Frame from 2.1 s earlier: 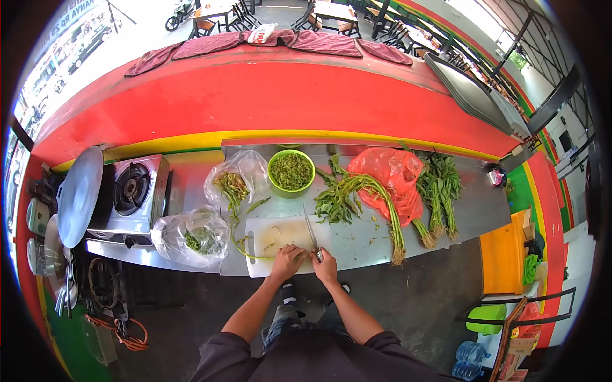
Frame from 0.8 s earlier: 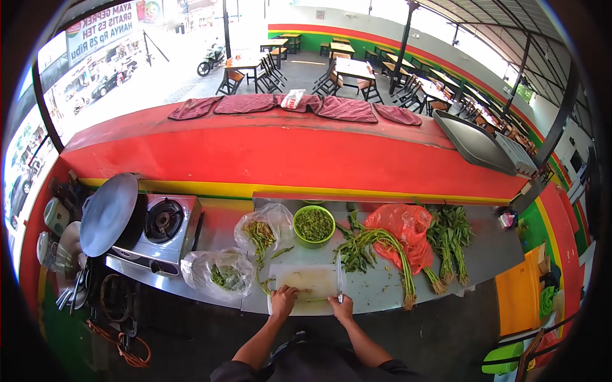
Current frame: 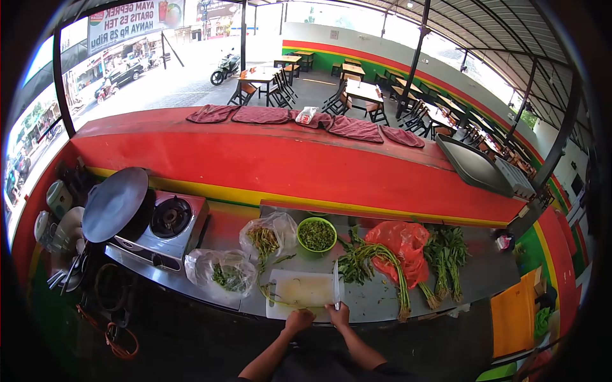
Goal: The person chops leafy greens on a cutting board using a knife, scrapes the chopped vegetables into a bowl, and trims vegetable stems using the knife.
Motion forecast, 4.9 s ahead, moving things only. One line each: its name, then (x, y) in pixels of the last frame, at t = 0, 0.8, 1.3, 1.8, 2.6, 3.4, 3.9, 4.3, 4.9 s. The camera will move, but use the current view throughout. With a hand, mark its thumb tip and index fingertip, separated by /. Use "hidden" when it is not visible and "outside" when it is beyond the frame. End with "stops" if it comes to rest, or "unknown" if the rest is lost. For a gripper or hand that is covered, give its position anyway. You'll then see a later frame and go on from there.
kitchen knife: (337, 286) (322, 295) (330, 307) (338, 322) (334, 324) (322, 326) (313, 329) (312, 327) (310, 320)
long water spinach stem: (288, 305) (288, 298) (299, 286) (314, 286) (317, 225) (307, 277) (306, 278) (305, 279) (299, 284)
left hand: (315, 316)/(310, 315) (311, 312)/(308, 311) (315, 320)/(311, 314) (312, 325)/(311, 323) (305, 267)/(305, 262) (300, 322)/(302, 322) (298, 323)/(297, 322) (297, 322)/(298, 322) (291, 323)/(293, 324)
right hand: (326, 304)/(331, 304) (318, 315)/(323, 317) (322, 326)/(323, 332) (335, 337)/(336, 342) (336, 334)/(334, 338) (328, 337)/(327, 342) (321, 338)/(320, 344) (319, 339)/(318, 344) (318, 331)/(318, 338)

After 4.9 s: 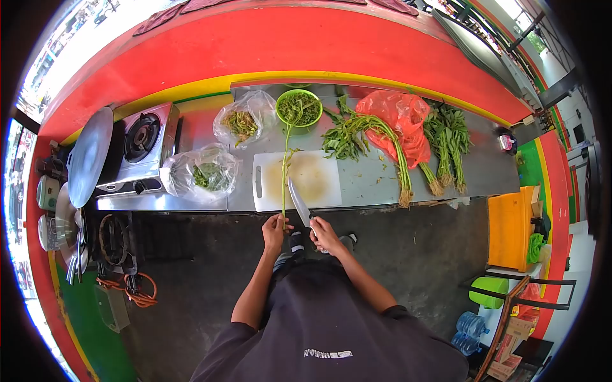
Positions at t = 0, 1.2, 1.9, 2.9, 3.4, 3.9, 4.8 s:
long water spinach stem: (284, 167) (283, 165) (280, 167) (288, 169) (284, 171) (290, 173) (294, 178)
left hand: (281, 214)/(285, 215) (279, 217)/(282, 216) (278, 219)/(281, 219) (280, 223)/(278, 221) (275, 225)/(273, 226) (276, 226)/(272, 226) (281, 231)/(283, 229)

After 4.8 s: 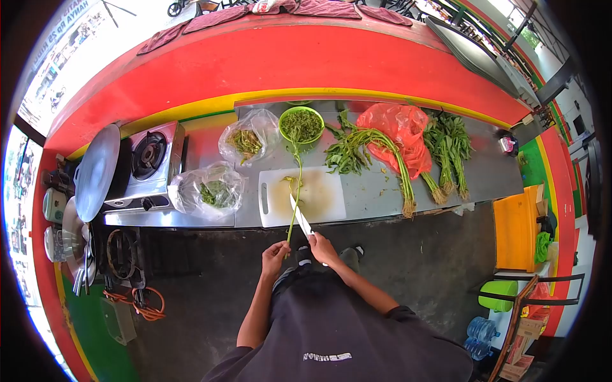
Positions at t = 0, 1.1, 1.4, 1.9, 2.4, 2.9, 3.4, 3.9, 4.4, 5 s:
kitchen knife: (302, 221) (299, 216) (300, 218) (302, 218) (303, 219) (300, 215) (301, 207) (296, 210) stops
long water spinach stem: (298, 194) (285, 209) (285, 211) (285, 210) (293, 211) (296, 219) (280, 216) (282, 227) stops
left hand: (288, 245)/(289, 244) (277, 265)/(273, 262) (278, 266)/(274, 263) (274, 266)/(273, 263) (285, 257)/(282, 249) (299, 223)/(293, 226) (279, 223)/(278, 221) (280, 237)/(280, 234) stops
right hand: (310, 235)/(312, 239) (307, 231)/(308, 241) (307, 231)/(307, 241) (308, 232)/(310, 239) (309, 231)/(311, 235) (308, 231)/(311, 235) (309, 223)/(310, 232) (304, 224)/(306, 233) (308, 222)/(308, 234) (306, 226)/(312, 226)

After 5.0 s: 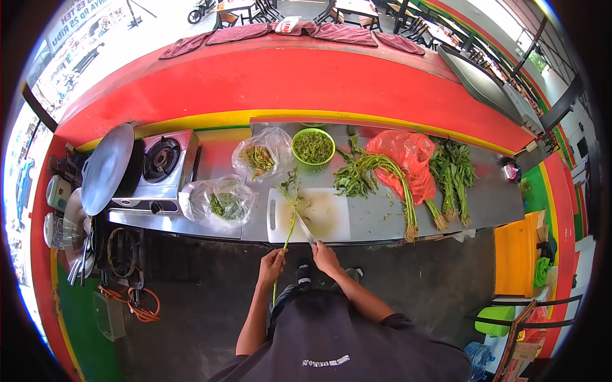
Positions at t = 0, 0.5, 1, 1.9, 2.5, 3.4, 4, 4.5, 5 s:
kitchen knife: (306, 230) (301, 228) (301, 228) (301, 228) (301, 228) (317, 221) (306, 234) (298, 232) (300, 241)
long water spinach stem: (287, 241) (284, 248) (281, 249) (277, 253) (273, 250) (267, 213) (274, 261) (281, 261) (286, 261)
left hand: (283, 251)/(288, 251) (277, 264)/(277, 263) (275, 265)/(274, 264) (271, 270)/(269, 267) (267, 270)/(266, 267) (268, 213)/(272, 209) (273, 271)/(274, 272) (280, 272)/(280, 272) (287, 270)/(286, 272)
right hand: (312, 245)/(317, 244) (311, 243)/(315, 244) (310, 242)/(315, 242) (313, 239)/(319, 239) (314, 239)/(319, 238) (325, 239)/(328, 244) (313, 250)/(315, 256) (305, 248)/(309, 252) (304, 252)/(301, 262)

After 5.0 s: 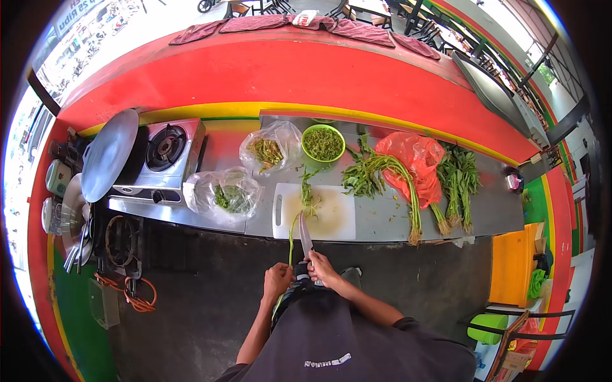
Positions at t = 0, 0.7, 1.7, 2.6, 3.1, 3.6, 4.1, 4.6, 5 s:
kitchen knife: (306, 239) (304, 246) (315, 236) (308, 232) (329, 226) (320, 236) (310, 244) stops
long water spinach stem: (291, 258) (291, 257) (280, 258) (283, 265) (275, 238) (291, 232) stops
left hand: (292, 267)/(290, 269) (293, 266)/(291, 267) (281, 267)/(282, 268) (282, 272)/(284, 271) (275, 242)/(279, 241) (290, 230)/(294, 233) (289, 234)/(288, 236) stops
right hand: (310, 250)/(306, 260) (309, 256)/(305, 266) (320, 253)/(324, 258) (313, 246)/(318, 248) (328, 241)/(330, 244) (326, 250)/(321, 257) (319, 253)/(313, 262) stops

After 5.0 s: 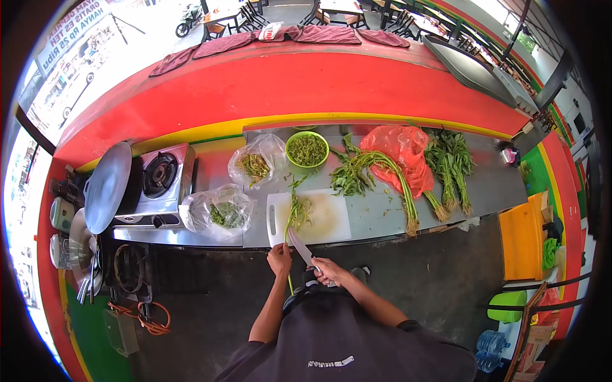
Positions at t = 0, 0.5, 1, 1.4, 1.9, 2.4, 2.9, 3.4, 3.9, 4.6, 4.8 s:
kitchen knife: (303, 251) (304, 245) (317, 226) (310, 223) (348, 225) (366, 223) (359, 217) (347, 219) (345, 201) stops
long water spinach stem: (285, 244) (281, 239) (277, 238) (284, 238) (302, 217) (326, 214) (327, 229) (327, 227) (345, 231) (344, 211) (346, 212)
left hand: (285, 242)/(286, 245) (281, 236)/(283, 237) (276, 237)/(282, 236) (281, 239)/(287, 238) (293, 206)/(300, 204) (325, 218)/(336, 215) (327, 238)/(333, 242) (313, 223)/(303, 204) (334, 226)/(342, 226) (333, 210)/(342, 210) (334, 211)/(344, 209)
right hand: (312, 258)/(308, 268) (314, 260)/(315, 265) (315, 240)/(319, 234) (311, 239)/(314, 236) (333, 256)/(330, 254) (341, 255)/(342, 248) (340, 247)/(340, 241) (335, 246)/(337, 242) (341, 241)/(342, 233) (348, 251)/(345, 229) (345, 252)/(344, 231)

